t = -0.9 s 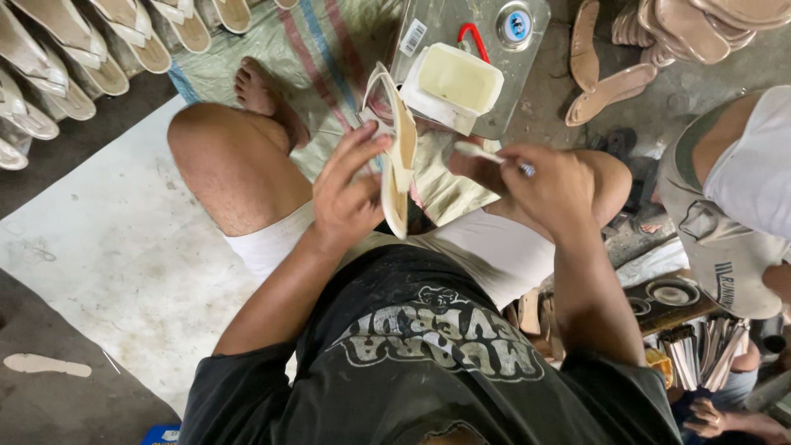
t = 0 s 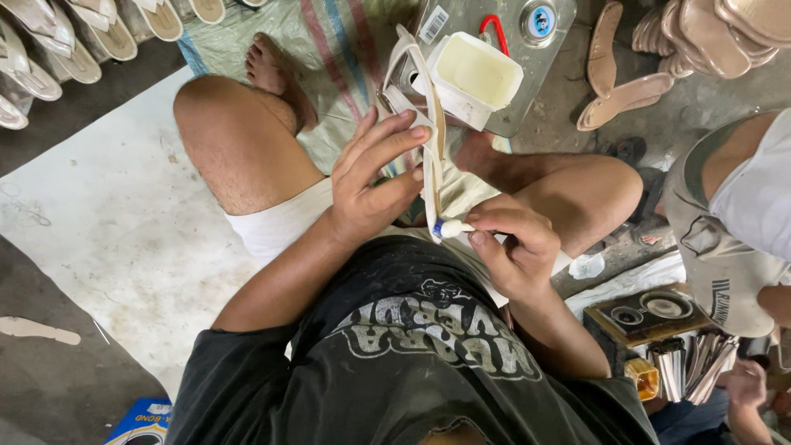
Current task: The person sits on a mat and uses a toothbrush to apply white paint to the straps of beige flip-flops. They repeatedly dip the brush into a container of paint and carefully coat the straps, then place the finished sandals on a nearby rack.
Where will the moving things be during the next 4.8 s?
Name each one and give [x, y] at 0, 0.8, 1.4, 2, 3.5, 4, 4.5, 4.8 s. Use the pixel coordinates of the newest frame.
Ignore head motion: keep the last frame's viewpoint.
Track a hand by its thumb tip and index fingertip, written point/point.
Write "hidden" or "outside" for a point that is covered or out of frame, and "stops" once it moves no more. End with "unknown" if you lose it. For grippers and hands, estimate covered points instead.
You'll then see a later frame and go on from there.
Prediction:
beige sandal with white straps: [428, 136] [448, 178] [449, 195] [440, 210] [428, 166] [430, 171] [437, 175] [424, 164]
white and blue toothbrush: [476, 227] [488, 205] [506, 164] [506, 180] [472, 204] [475, 187] [482, 184] [462, 225]
left hand: [428, 177]/[414, 173] [447, 213]/[440, 149] [429, 214]/[452, 151] [426, 211]/[457, 153] [395, 159]/[416, 126] [400, 161]/[425, 180] [407, 167]/[432, 185] [395, 154]/[425, 167]
right hand: [473, 231]/[477, 222] [488, 208]/[494, 198] [505, 172]/[512, 159] [512, 175]/[522, 175] [481, 203]/[477, 190] [482, 187]/[483, 178] [489, 184]/[490, 175] [468, 222]/[468, 215]

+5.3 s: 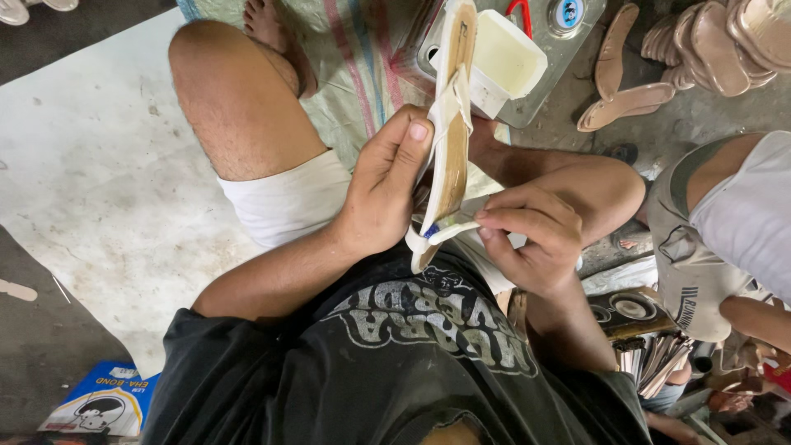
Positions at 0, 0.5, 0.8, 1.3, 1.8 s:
beige sandal with white straps: [447, 138] [446, 136] [447, 142] [455, 185] [473, 144]
white and blue toothbrush: [475, 225] [477, 229] [476, 220] [527, 127] [583, 107]
left hand: [421, 128]/[441, 150] [414, 122]/[441, 144] [415, 124]/[442, 148] [432, 138]/[459, 158] [457, 180]/[458, 169]
right hand: [482, 220]/[485, 215] [483, 226]/[489, 221] [484, 223]/[484, 213] [532, 146]/[532, 133] [547, 141]/[533, 118]

